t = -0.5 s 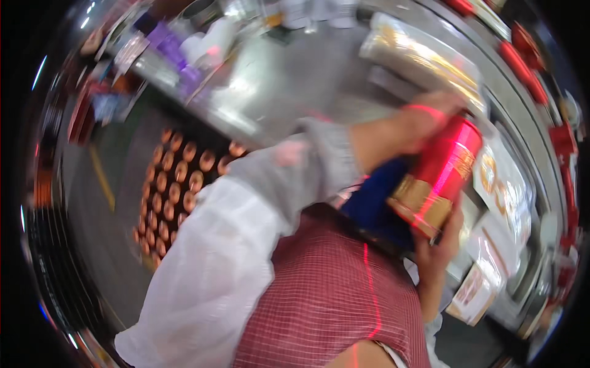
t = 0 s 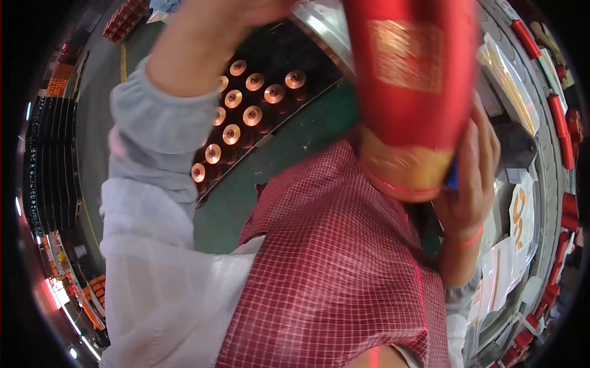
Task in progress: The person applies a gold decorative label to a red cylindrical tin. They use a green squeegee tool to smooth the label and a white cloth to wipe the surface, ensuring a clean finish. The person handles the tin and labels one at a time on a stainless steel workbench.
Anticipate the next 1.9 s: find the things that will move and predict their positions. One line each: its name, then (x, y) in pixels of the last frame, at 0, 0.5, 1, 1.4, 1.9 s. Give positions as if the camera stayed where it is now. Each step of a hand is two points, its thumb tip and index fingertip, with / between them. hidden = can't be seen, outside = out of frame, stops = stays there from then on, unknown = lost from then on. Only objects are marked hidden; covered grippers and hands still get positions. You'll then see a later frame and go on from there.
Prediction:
red cylindrical tin with gold label: (410, 83) (241, 35) (314, 49) (300, 55) (281, 64)
small white cloth: hidden (217, 19) (313, 45) (315, 68) (190, 189)
left hand: outside (242, 28)/(237, 22) (324, 54)/(320, 50) (326, 74)/(323, 70) (206, 177)/(197, 178)
right hand: (436, 154)/(462, 116) (364, 96)/(351, 56) (365, 95)/(366, 66) (364, 93)/(368, 64) (376, 82)/(375, 53)

